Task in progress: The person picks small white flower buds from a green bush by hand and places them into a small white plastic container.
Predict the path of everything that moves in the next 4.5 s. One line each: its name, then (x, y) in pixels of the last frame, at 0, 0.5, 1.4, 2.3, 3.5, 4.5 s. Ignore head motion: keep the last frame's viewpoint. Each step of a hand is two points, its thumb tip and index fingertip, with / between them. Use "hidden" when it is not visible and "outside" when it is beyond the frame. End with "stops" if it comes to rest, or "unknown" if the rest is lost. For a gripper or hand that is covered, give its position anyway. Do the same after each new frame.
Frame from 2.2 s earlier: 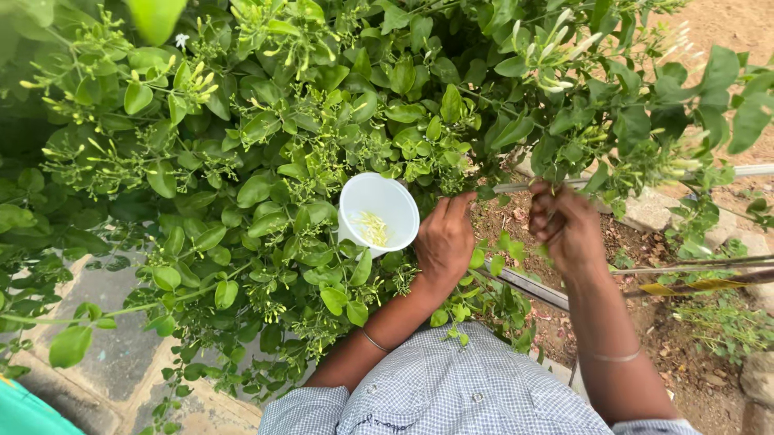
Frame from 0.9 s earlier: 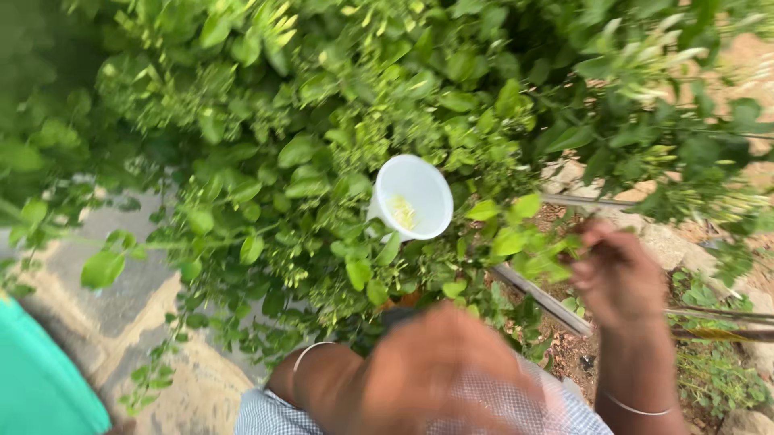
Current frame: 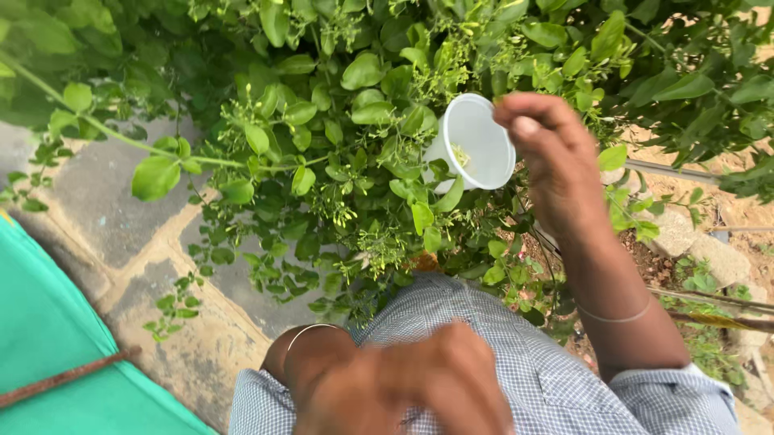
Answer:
small white plastic container: (475, 143) (475, 143) (445, 146) (457, 130) (457, 140) (457, 140)
left hand: outside (535, 184)/(532, 142) (440, 196)/(456, 177) (469, 184)/(471, 156) (543, 129)/(543, 103) (525, 129)/(526, 105)
right hand: (522, 130)/(510, 110) (568, 153)/(569, 140) (549, 168)/(545, 157) (554, 172)/(550, 161) (576, 114)/(597, 74) (517, 165)/(516, 143)

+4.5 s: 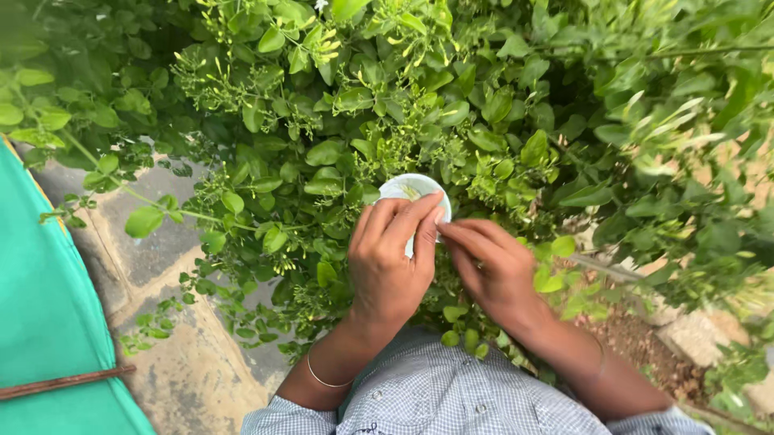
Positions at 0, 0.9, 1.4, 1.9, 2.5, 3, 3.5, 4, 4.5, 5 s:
left hand: (438, 215)/(438, 195) (422, 224)/(421, 200) (401, 201)/(403, 174) (408, 208)/(406, 181) (410, 209)/(408, 185) (411, 212)/(408, 188) (387, 199)/(364, 156) (410, 215)/(391, 167) (393, 216)/(372, 173) (431, 224)/(417, 176)
right hand: (452, 243)/(447, 224) (493, 172)/(502, 161) (444, 210)/(435, 191) (459, 150)/(445, 130) (454, 163)/(445, 130) (461, 144)/(455, 128) (420, 213)/(417, 188) (505, 98)/(523, 66) (433, 188)/(428, 175) (534, 195)/(550, 182)

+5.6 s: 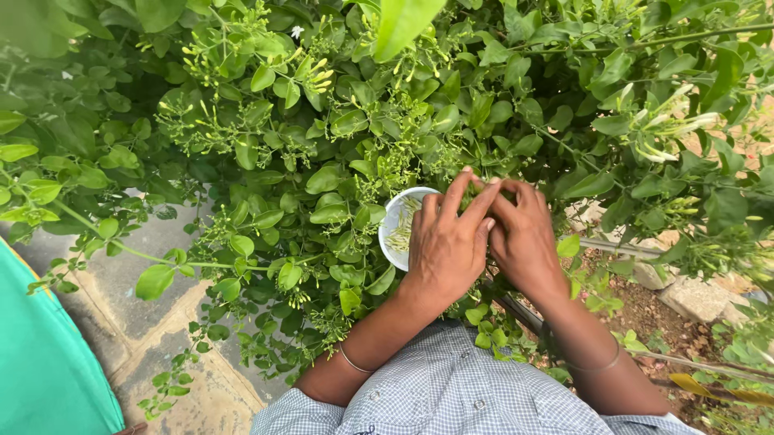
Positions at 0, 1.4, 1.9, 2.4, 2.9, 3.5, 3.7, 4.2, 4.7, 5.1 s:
left hand: (486, 223)/(495, 177) (507, 246)/(500, 207) (507, 245)/(497, 205) (505, 244)/(497, 204) (466, 247)/(492, 197) (402, 268)/(405, 230) (389, 278)/(390, 239) (361, 300)/(365, 257) (358, 310)/(364, 275) (453, 338)/(463, 316)
right hand: (492, 221)/(484, 186) (521, 185)/(526, 165) (555, 190)/(556, 178) (536, 191)/(533, 185) (535, 249)/(531, 226) (518, 234)/(527, 222) (532, 246)/(541, 239) (392, 247)/(387, 236) (496, 285)/(502, 267) (704, 302)/(726, 301)

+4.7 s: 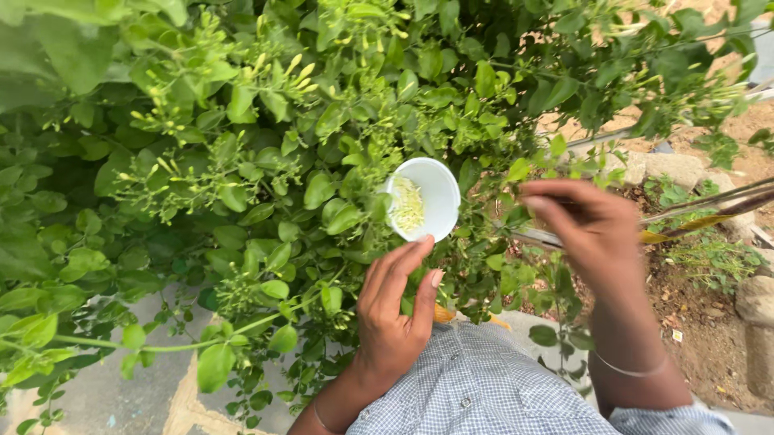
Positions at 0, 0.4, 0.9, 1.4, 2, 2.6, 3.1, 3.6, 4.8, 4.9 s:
handful of white flower buds: hidden hidden hidden hidden hidden (602, 184) (629, 184) (631, 182) (645, 216) (654, 207)
left hand: (433, 275)/(426, 241) (530, 256)/(533, 231) (638, 154)/(666, 109) (578, 161)/(594, 138) (564, 188)/(591, 159) (558, 192)/(587, 160) (558, 192)/(584, 167) (564, 193)/(580, 173) (607, 198)/(648, 162) (639, 196)/(687, 163)
right hand: (533, 202)/(531, 185) (689, 144)/(703, 136) (638, 140)/(646, 136) (642, 192)/(633, 189) (615, 201)/(620, 188) (600, 196)/(598, 192) (612, 194)/(608, 178) (620, 194)/(609, 170) (653, 204)/(641, 204) (663, 186)/(642, 189)

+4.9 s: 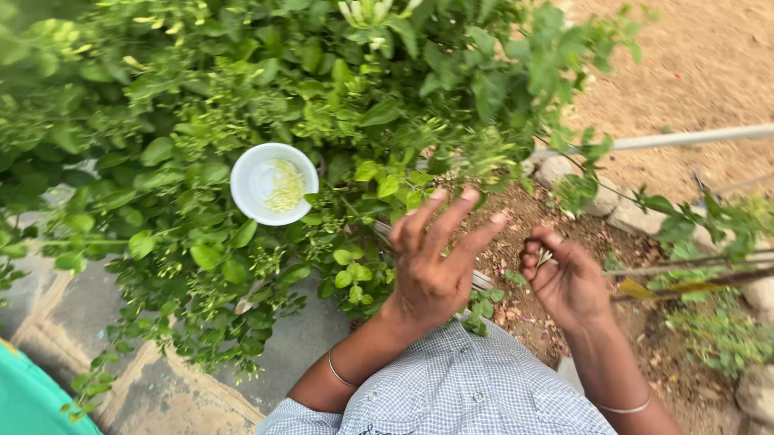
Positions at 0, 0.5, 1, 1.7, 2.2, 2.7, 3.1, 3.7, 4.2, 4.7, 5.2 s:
handful of white flower buds: (543, 256) (554, 241) (551, 272) (576, 248) (587, 283) hidden hidden hidden hidden (597, 313) (746, 353)
left hand: (460, 237)/(494, 211) (507, 203)/(532, 161) (549, 198)/(583, 192) (542, 201)/(559, 193) (537, 203)/(552, 198) (507, 221)/(550, 202) (558, 253)/(581, 190) (577, 275)/(612, 249) (563, 244)/(587, 231) (550, 244)/(577, 231) (545, 243)/(577, 237)
right hand: (556, 235)/(536, 235) (560, 210)/(547, 216) (556, 255)/(543, 263) (548, 229)/(568, 227) (576, 279)/(583, 278) (603, 279)/(617, 271) (621, 276)/(633, 275) (600, 290)/(604, 284) (614, 301)/(589, 292) (605, 301)/(606, 321) (692, 331)/(712, 306)

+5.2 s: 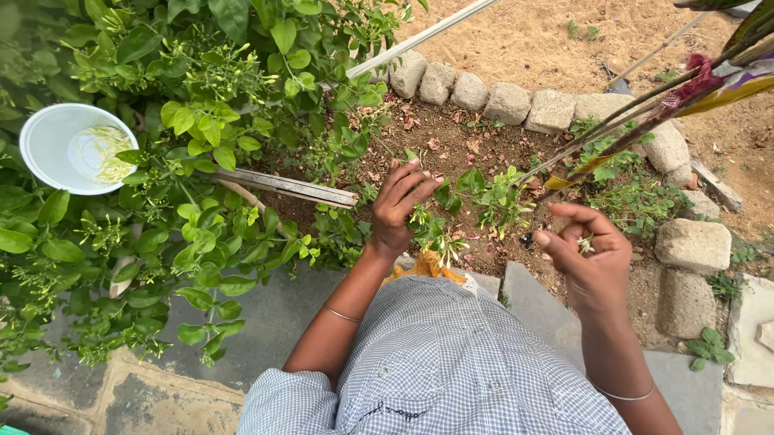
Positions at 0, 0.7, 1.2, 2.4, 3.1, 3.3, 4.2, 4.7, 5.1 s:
handful of white flower buds: (584, 245) (560, 260) (498, 253) (471, 266) (486, 259) (489, 271) (482, 263) (522, 275) (500, 261)
left hand: (419, 192)/(440, 179) (423, 194)/(442, 182) (420, 188)/(442, 177) (419, 187)/(439, 177) (423, 188)/(440, 177) (425, 191)/(439, 177) (422, 187)/(440, 176) (435, 203)/(442, 179) (415, 235)/(402, 207)
right hand: (543, 239)/(554, 211) (569, 251)/(566, 254) (467, 258)/(469, 239) (457, 252)/(446, 259) (490, 221)/(471, 257) (476, 250)/(475, 265) (475, 233)/(461, 254) (534, 250)/(507, 261) (500, 239)/(480, 245)

